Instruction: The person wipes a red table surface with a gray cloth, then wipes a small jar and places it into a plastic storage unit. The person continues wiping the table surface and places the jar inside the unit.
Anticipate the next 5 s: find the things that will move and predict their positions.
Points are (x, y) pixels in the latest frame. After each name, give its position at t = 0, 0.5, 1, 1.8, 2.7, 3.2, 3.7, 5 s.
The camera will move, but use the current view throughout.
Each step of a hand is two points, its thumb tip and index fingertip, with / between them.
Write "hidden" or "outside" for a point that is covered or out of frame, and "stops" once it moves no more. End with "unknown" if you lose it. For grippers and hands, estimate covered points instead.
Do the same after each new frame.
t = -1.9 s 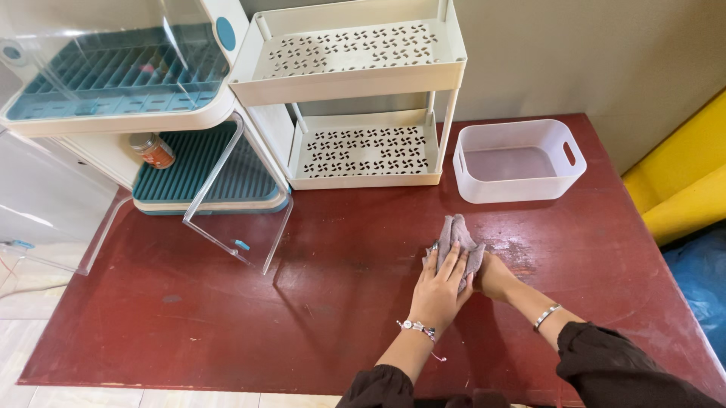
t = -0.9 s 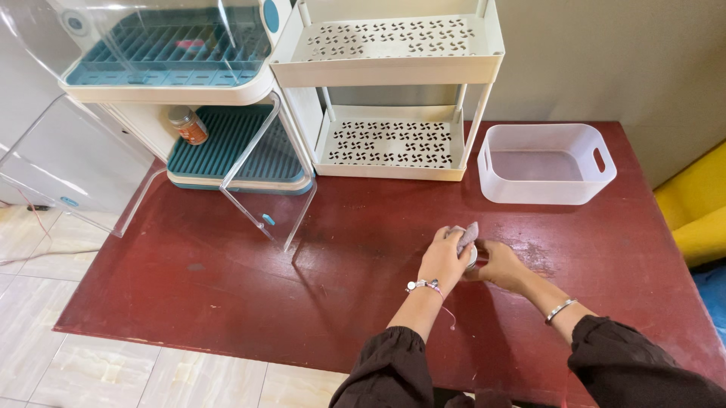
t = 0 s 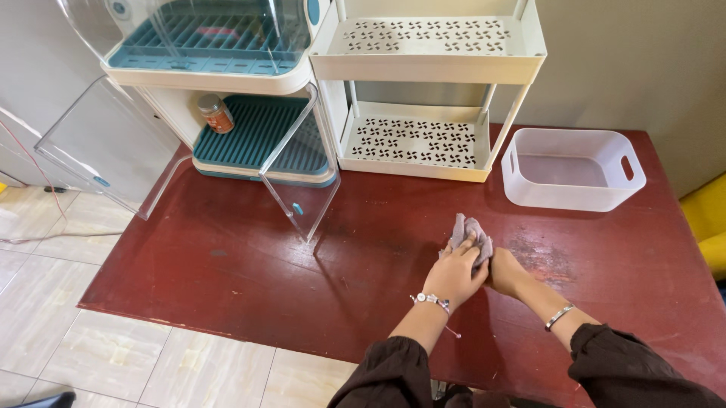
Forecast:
gray cloth: (470, 236) (463, 239) (451, 247) (371, 236) (367, 249) (367, 248) (365, 251) (394, 248)
left hand: (485, 263)/(478, 252) (483, 271)/(477, 246) (467, 288)/(463, 261) (398, 258)/(386, 239) (393, 266)/(377, 248) (394, 267)/(378, 246) (394, 270)/(378, 249) (385, 230)/(380, 236)
right hand: (479, 279)/(478, 266) (483, 273)/(484, 265) (470, 270)/(466, 248) (395, 268)/(391, 243) (398, 271)/(393, 250) (399, 270)/(392, 246) (398, 266)/(390, 245) (393, 274)/(387, 245)

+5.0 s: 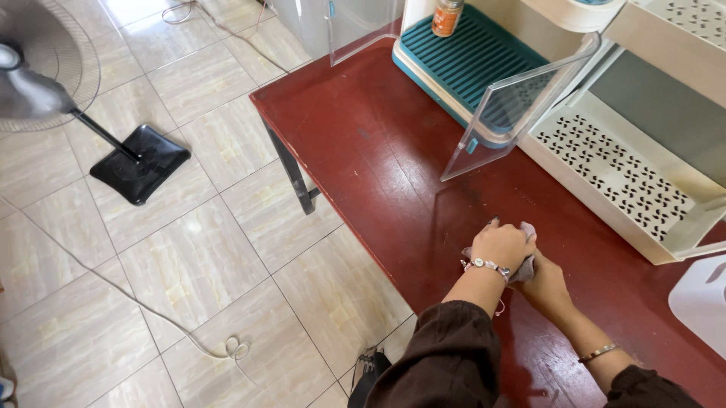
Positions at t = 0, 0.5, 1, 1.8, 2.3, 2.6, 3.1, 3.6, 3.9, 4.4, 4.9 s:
gray cloth: (522, 258) (525, 256) (522, 238) (516, 240) (515, 259) (522, 256) (514, 241) (520, 253) (509, 243) (525, 241) (521, 241)
left hand: (531, 236)/(516, 237) (538, 236)/(520, 231) (538, 267)/(535, 249) (527, 272)/(525, 256) (543, 248)/(528, 246) (540, 244)/(521, 237) (529, 272)/(528, 249) (535, 250)/(536, 228) (513, 264)/(529, 245) (508, 280)/(534, 250) (515, 269)/(526, 257)
right hand: (503, 278)/(517, 251) (502, 281)/(515, 259) (521, 272)/(518, 266) (519, 275)/(526, 251) (518, 277)/(522, 265) (517, 278)/(525, 257) (519, 268)/(521, 263) (516, 280)/(525, 251) (516, 273)/(526, 247) (522, 271)/(523, 270) (521, 267)/(529, 261)

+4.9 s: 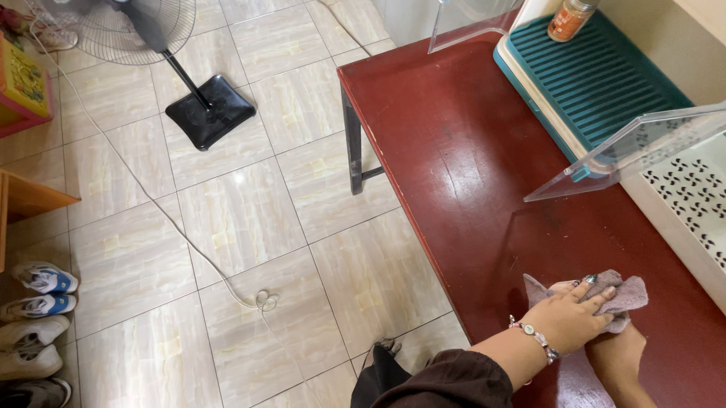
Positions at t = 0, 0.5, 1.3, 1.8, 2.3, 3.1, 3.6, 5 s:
gray cloth: (607, 297) (606, 301) (599, 303) (597, 295) (598, 305) (613, 299) (583, 319) (634, 295)
jar of beige powder with silver lid: hidden hidden hidden hidden (612, 317) hidden hidden (699, 297)
left hand: (591, 325)/(608, 316) (587, 332)/(606, 322) (577, 337)/(600, 323) (593, 328)/(601, 310) (620, 298)/(609, 281) (629, 318)/(624, 302) (625, 303)/(604, 286) (658, 249)/(671, 277)
right hand: (590, 320)/(601, 316) (589, 324)/(600, 319) (589, 321)/(600, 312) (587, 318)/(601, 309) (593, 333)/(611, 302) (602, 319)/(595, 324) (595, 325)/(604, 307) (686, 291)/outside

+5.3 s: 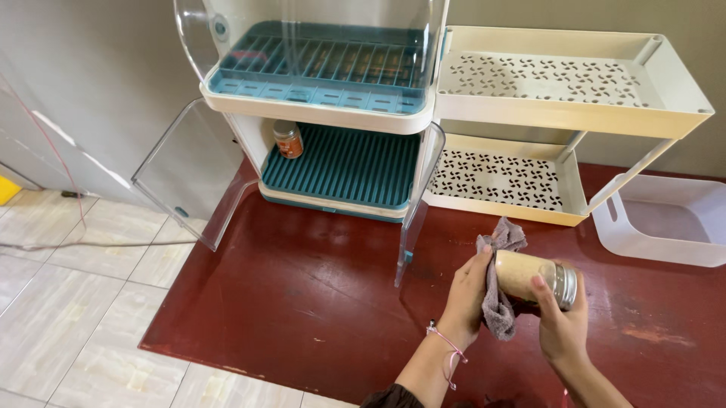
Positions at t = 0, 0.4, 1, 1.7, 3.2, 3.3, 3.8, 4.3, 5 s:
gray cloth: (497, 289) (500, 277) (522, 268) (535, 223) (526, 246) (518, 246) (510, 234) (493, 194) (502, 213)
jar of beige powder with silver lid: (534, 281) (539, 257) (562, 255) (583, 234) (579, 223) (582, 223) (595, 230) (564, 229) (559, 238)
left hand: (486, 250)/(508, 259) (497, 245)/(504, 238) (535, 233)/(535, 213) (551, 240)/(548, 197) (482, 178)/(494, 152) (483, 160)/(495, 133) (517, 158)/(506, 148) (489, 175)/(485, 147) (509, 187)/(497, 194)
right hand: (537, 279)/(545, 268) (556, 246)/(544, 249) (570, 253)/(568, 237) (603, 225)/(562, 203) (601, 222)/(553, 214) (603, 223)/(555, 214) (586, 212)/(542, 221) (592, 218)/(543, 223) (584, 221)/(541, 229)

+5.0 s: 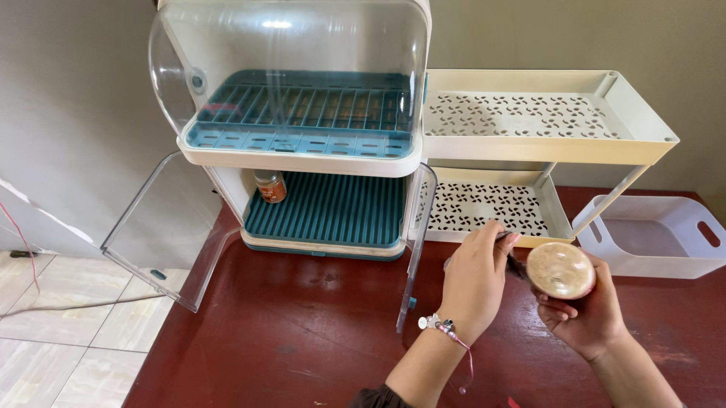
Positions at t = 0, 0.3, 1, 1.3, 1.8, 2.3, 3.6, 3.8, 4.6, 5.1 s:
gray cloth: (512, 261) (526, 252) (532, 282) (527, 262) (555, 304) (564, 323) (553, 292) (549, 294) (542, 289) (552, 278)
jar of beige powder with silver lid: (560, 274) (574, 267) (564, 280) (565, 250) (559, 248) (574, 276) (559, 235) (547, 237) (544, 227) (586, 220)
left hand: (516, 235)/(503, 241) (523, 228)/(522, 237) (527, 234)/(542, 228) (498, 240)/(537, 242) (498, 245)/(565, 242) (512, 257)/(579, 255) (487, 236)/(550, 219) (480, 238)/(544, 220) (488, 236)/(538, 216) (555, 264)/(540, 220)
right hand: (582, 256)/(542, 266) (595, 255)/(555, 256) (596, 251)/(554, 261) (580, 238)/(588, 228) (562, 260)/(579, 209) (589, 299)/(567, 239) (550, 263)/(588, 181) (539, 268)/(571, 185) (525, 246)/(573, 183) (592, 215)/(608, 178)

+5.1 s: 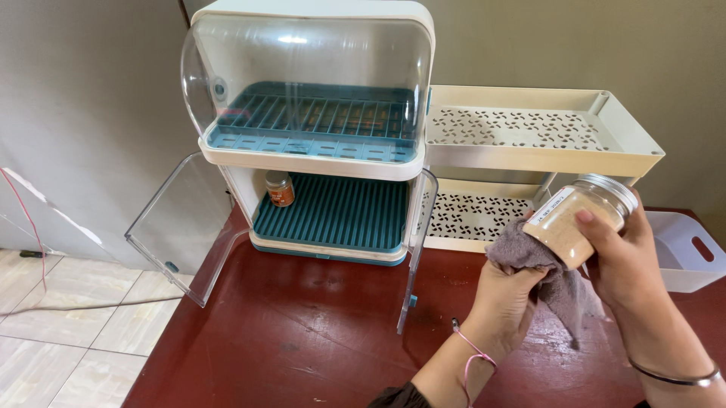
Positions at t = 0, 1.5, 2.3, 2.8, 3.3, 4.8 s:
gray cloth: (547, 274) (538, 297) (548, 232) (539, 324) (536, 317) (531, 289)
jar of beige powder with silver lid: (579, 221) (556, 242) (588, 250) (555, 264) (532, 260) (552, 246)
left hand: (549, 260)/(536, 221) (500, 238)/(531, 229) (561, 254)/(566, 228) (520, 241)/(558, 244) (495, 234)/(524, 230) (509, 216)/(536, 215)
right hand: (583, 215)/(598, 183) (554, 252)/(569, 194) (586, 235)/(578, 205) (537, 269)/(567, 217) (550, 274)/(570, 230) (534, 255)/(575, 224)

